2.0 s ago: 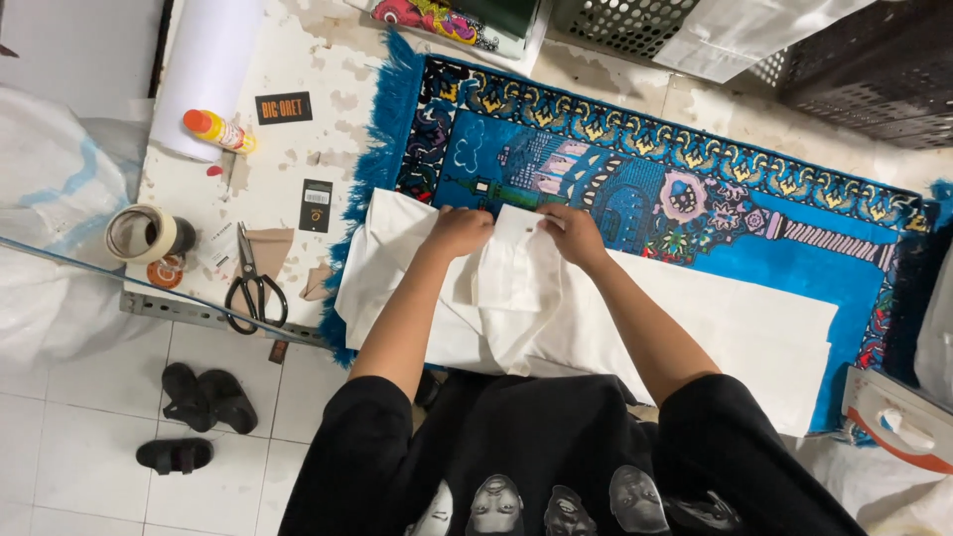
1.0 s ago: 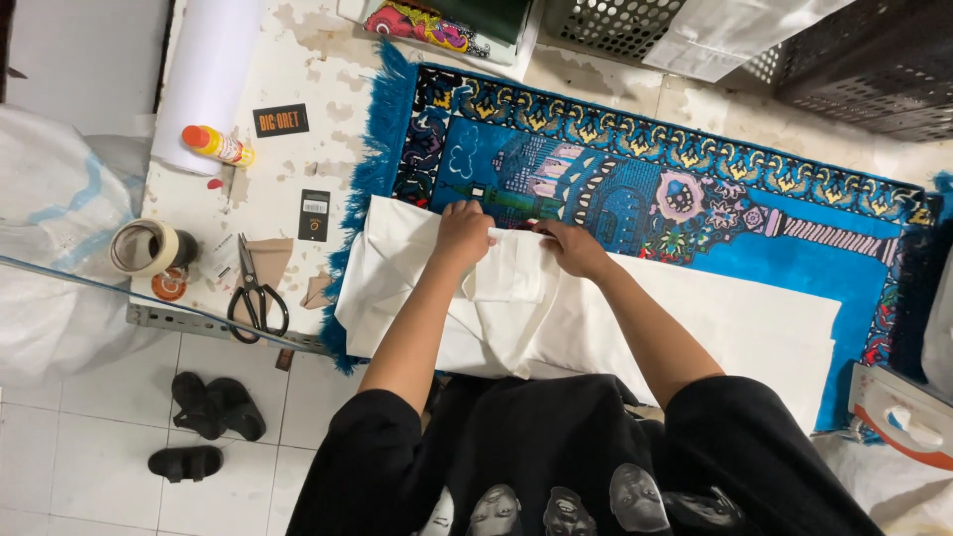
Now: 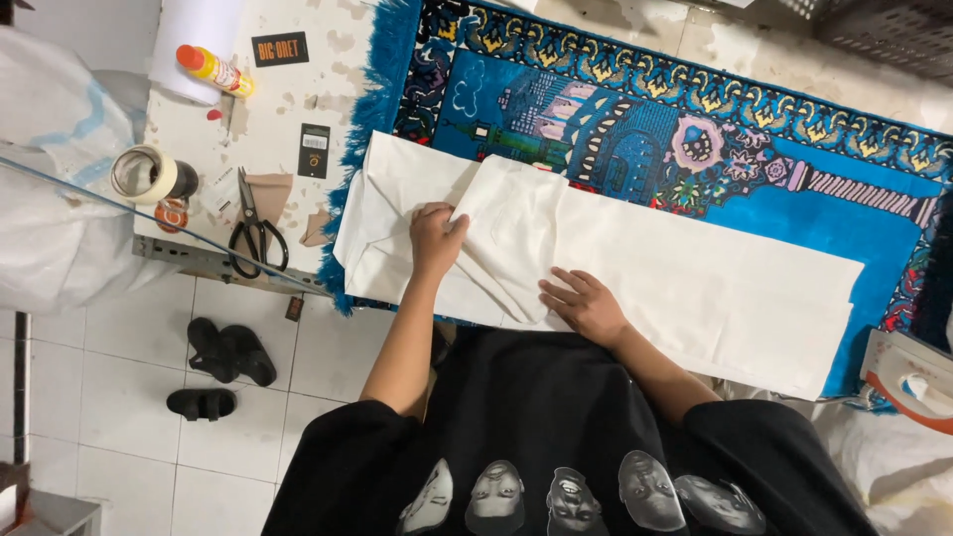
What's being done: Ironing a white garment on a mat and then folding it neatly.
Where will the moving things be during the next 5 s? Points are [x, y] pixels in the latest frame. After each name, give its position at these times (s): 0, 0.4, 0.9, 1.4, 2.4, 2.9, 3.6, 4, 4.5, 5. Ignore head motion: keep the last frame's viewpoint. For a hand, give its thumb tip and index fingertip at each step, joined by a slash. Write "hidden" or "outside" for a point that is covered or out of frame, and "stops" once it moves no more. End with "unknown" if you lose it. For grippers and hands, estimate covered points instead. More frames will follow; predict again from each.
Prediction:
white garment: [593, 265] [602, 270] [606, 272] [617, 262] [617, 262] [624, 259] [592, 260] [549, 244] stops
left hand: [468, 219]/[460, 224] [465, 246]/[450, 249] [462, 245]/[446, 221] [506, 262]/[494, 225] [541, 298]/[550, 265] [570, 316]/[571, 279] [654, 273]/[656, 270] [582, 258]/[568, 235] [593, 247]/[583, 229] [597, 245]/[584, 217]
right hand: [549, 308]/[540, 298] [546, 328]/[537, 302] [530, 334]/[535, 318] [513, 315]/[508, 268] [793, 335]/[818, 338] [782, 334]/[808, 344] [680, 328]/[687, 292] [648, 300]/[670, 273] stops

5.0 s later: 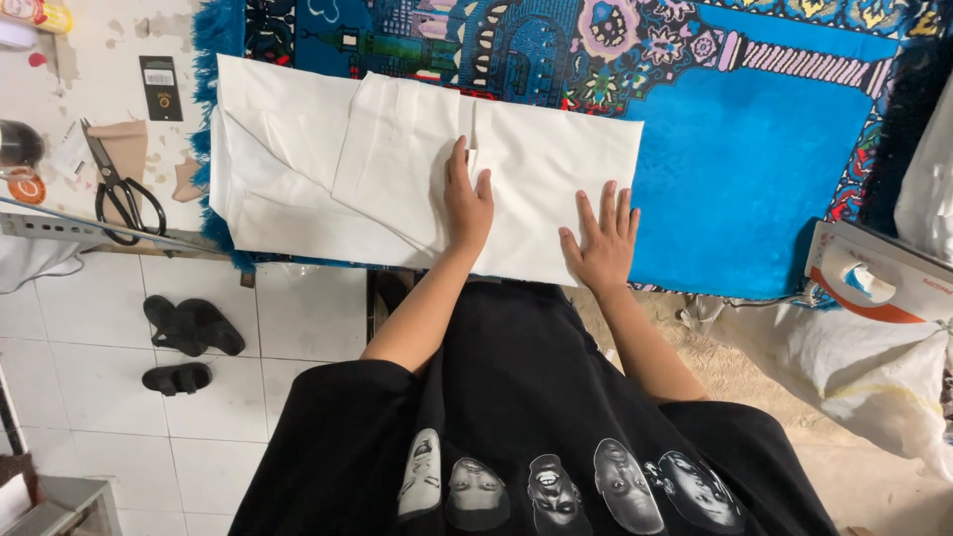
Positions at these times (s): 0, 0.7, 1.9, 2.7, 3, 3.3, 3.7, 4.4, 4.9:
white garment: [429, 179] [429, 173] [429, 173] [424, 170] [476, 164] [510, 153] stops
left hand: [484, 167]/[461, 136] [507, 200]/[511, 163] [524, 159]/[511, 115] [489, 223]/[480, 186] [538, 214]/[527, 175] [583, 206]/[558, 164] [576, 146]/[553, 152] [572, 104]/[553, 99] [552, 90]/[544, 102]
right hand: [562, 229]/[578, 191] [567, 228]/[578, 190] [601, 163]/[638, 129] [600, 206]/[614, 192] [661, 185]/[673, 176] [683, 180]/[725, 154] [643, 201]/[672, 167] [656, 184]/[685, 153] [649, 179]/[670, 151]

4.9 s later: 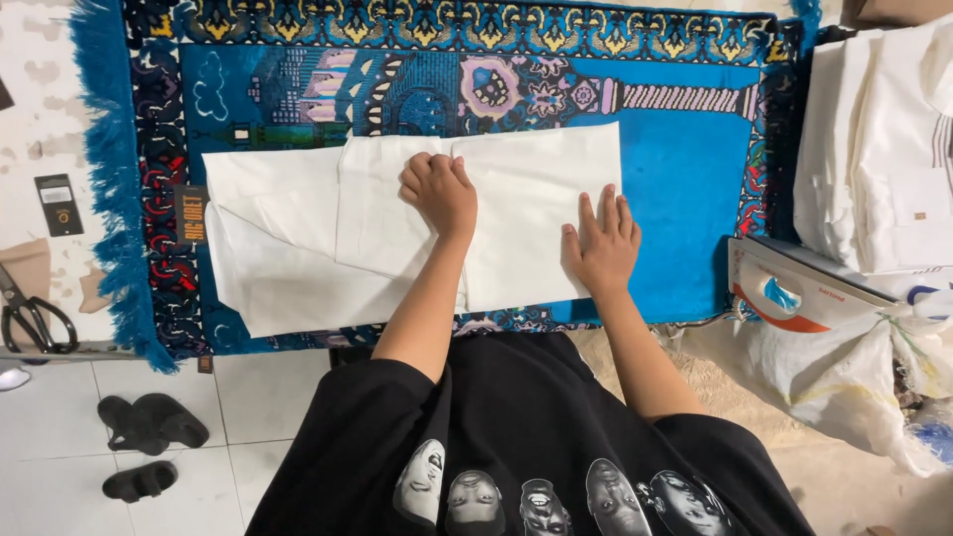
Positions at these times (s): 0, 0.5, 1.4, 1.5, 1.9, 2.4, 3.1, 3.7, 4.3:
white spray bottle with blue nozzle: [926, 304] [926, 304] [926, 304] [926, 304] [907, 311] [807, 441] [582, 321] [555, 368] [567, 348]
left hand: [458, 158]/[453, 170] [514, 182]/[499, 147] [499, 303]/[515, 277] [485, 311]/[500, 289] [485, 322]/[490, 308] [479, 330]/[494, 304] [423, 332]/[434, 303] [386, 328]/[387, 293] [388, 323]/[388, 286]
right hand: [568, 224]/[582, 196] [571, 173]/[599, 138] [743, 340]/[771, 346] [829, 344]/[880, 356] [912, 293]/[913, 294] [795, 425]/[837, 453] [564, 310]/[576, 296] [531, 369]/[546, 352] [549, 345]/[562, 334]

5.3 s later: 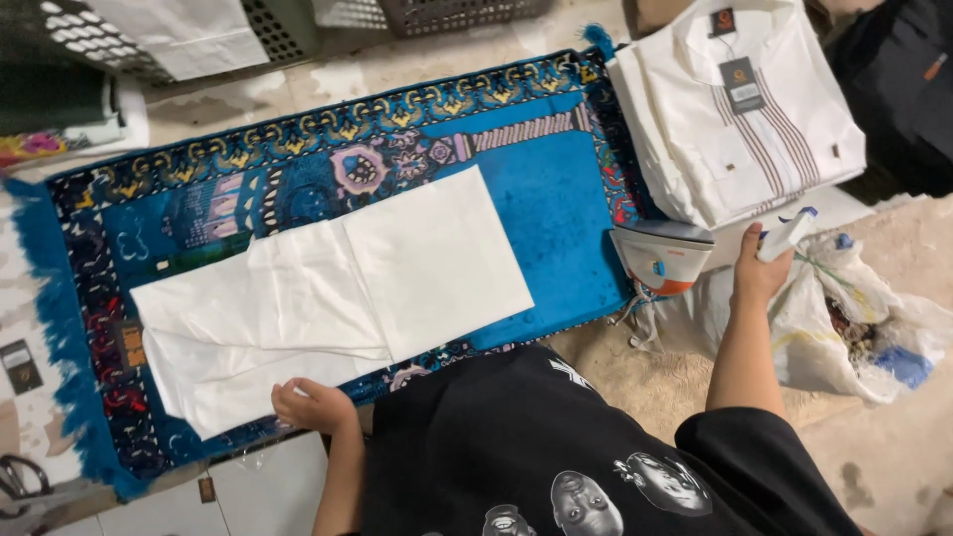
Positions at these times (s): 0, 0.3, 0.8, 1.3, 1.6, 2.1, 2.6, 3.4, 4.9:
white spray bottle with blue nozzle: [779, 241] [761, 211] stops
orange and white iron: [661, 259] [661, 259] [641, 229] [459, 261] [414, 238] [311, 271] [321, 280] [394, 233] [425, 298]
left hand: [297, 380]/[297, 379] [306, 369]/[294, 372] [274, 388]/[259, 418] [260, 392]/[248, 422] [257, 396]/[243, 428] [252, 398]/[236, 427] [255, 398]/[240, 428] [264, 395]/[248, 427] [274, 399]/[257, 433]
right hand: [758, 223]/[767, 233] [715, 238]/[781, 243] [637, 243]/[658, 241] [477, 254]/[489, 241] [431, 222]/[442, 208] [334, 257]/[344, 241] [346, 263]/[357, 249] [412, 214]/[423, 199] [445, 299]/[461, 285]

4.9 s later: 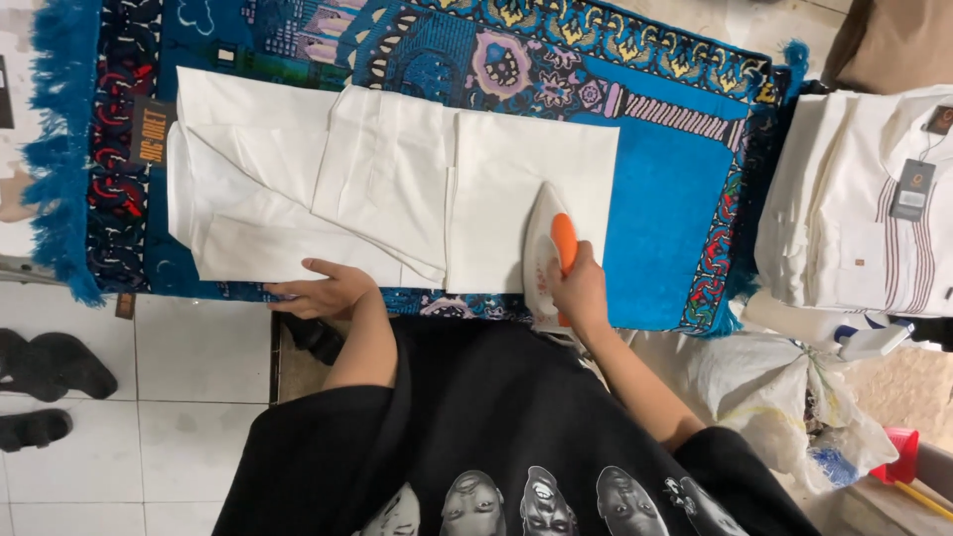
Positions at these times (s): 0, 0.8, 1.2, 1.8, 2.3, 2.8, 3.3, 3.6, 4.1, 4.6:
orange and white iron: [549, 258] [495, 184] [584, 180] [516, 238] [570, 295] [528, 281] [673, 296] [731, 296] [724, 304] [712, 304]
left hand: [300, 261]/[263, 288] [299, 263]/[263, 289] [299, 263]/[264, 290] [301, 266]/[264, 293] [297, 268]/[261, 295] [299, 267]/[264, 292] [291, 270]/[252, 295] [379, 270]/[352, 259] [467, 188]/[456, 187] [458, 208]/[446, 209]
right hand: [551, 263]/[567, 257] [503, 184]/[508, 171] [588, 172]/[603, 163] [524, 241]/[532, 228] [566, 310]/[577, 292] [527, 292]/[538, 279] [678, 299]/[685, 290] [715, 313]/[737, 304] [698, 316]/[718, 307] [677, 319]/[705, 329]

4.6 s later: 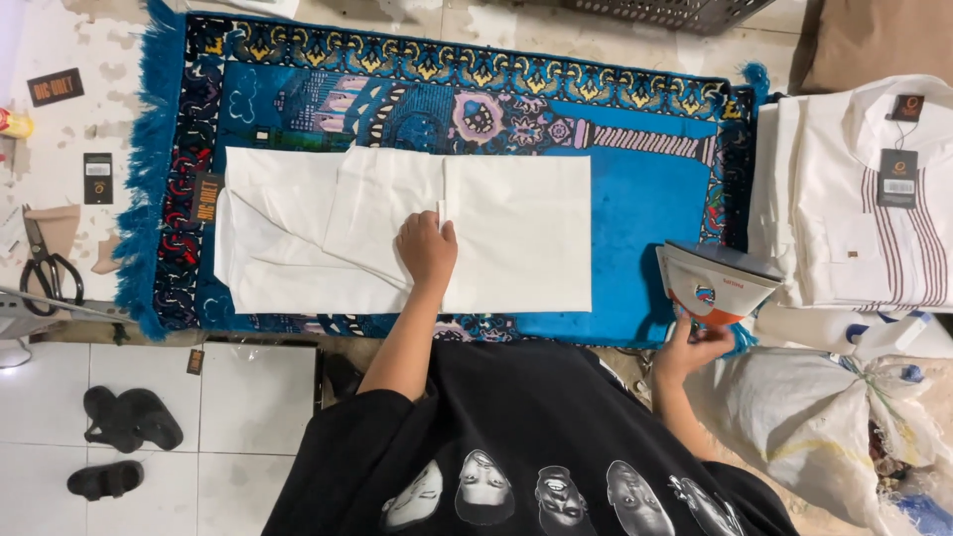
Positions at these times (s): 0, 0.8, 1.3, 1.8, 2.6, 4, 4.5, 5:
white garment: [405, 232] [405, 232] [406, 231] [428, 229] [413, 236] [398, 262] [398, 251] [405, 254]
orange and white iron: [715, 289] [697, 283] stops
left hand: [448, 222]/[439, 224] [486, 205]/[468, 175] [475, 233]/[452, 201] [482, 233]/[463, 203] [358, 220]/[357, 201] [487, 197]/[474, 189] [483, 182]/[477, 180] [466, 164]/[453, 172]
right hand: [683, 310]/[715, 318] [554, 228]/[563, 198] [575, 248]/[594, 245] [589, 232]/[593, 229] [396, 244]/[408, 215] [489, 208]/[499, 192] [466, 201]/[462, 202] [475, 193]/[479, 209]

